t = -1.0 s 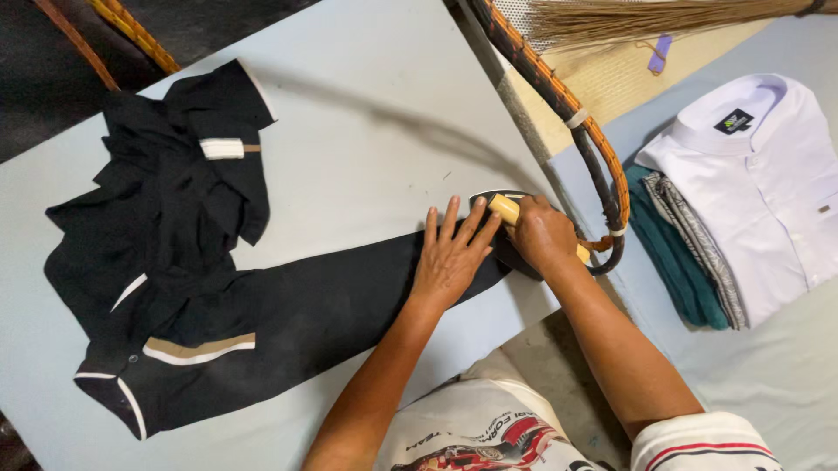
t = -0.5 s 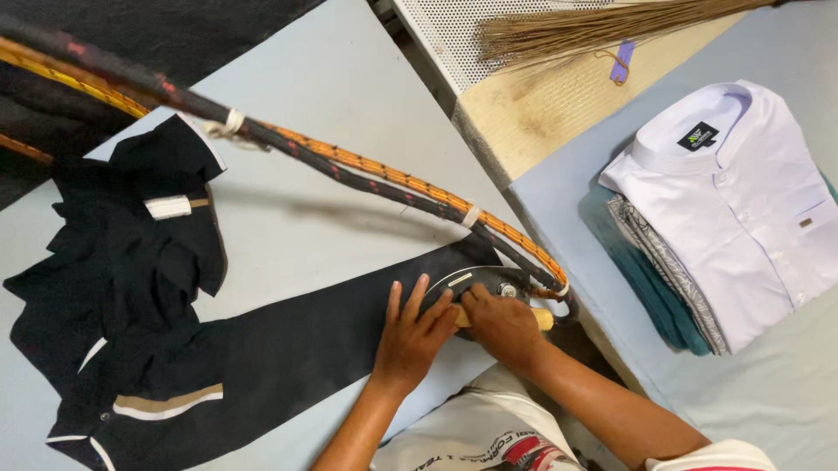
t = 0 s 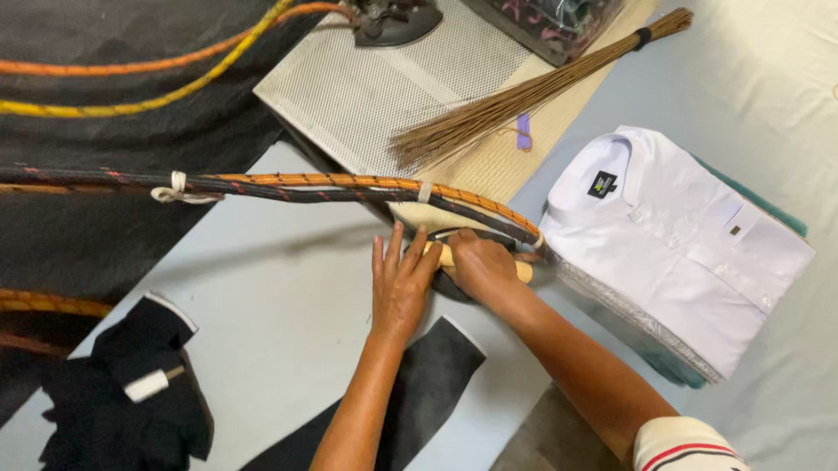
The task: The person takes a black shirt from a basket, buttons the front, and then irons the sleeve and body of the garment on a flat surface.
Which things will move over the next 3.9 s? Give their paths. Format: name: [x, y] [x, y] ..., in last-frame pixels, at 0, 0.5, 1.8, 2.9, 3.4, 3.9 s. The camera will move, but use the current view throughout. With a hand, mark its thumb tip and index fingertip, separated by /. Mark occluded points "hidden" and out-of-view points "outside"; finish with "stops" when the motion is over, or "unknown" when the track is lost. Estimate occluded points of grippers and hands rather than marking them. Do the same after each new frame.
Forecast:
black steam iron with light wooden handle: [469, 264] [461, 222] [420, 203] stops
black long-sleeved shirt with white trim: [131, 425] [131, 425] outside outside outside outside
left hand: [428, 266]/[435, 245] [430, 212]/[435, 192] outside outside outside outside
right hand: [450, 263]/[457, 249] [440, 220]/[456, 206] outside outside outside [386, 456]/[380, 440]

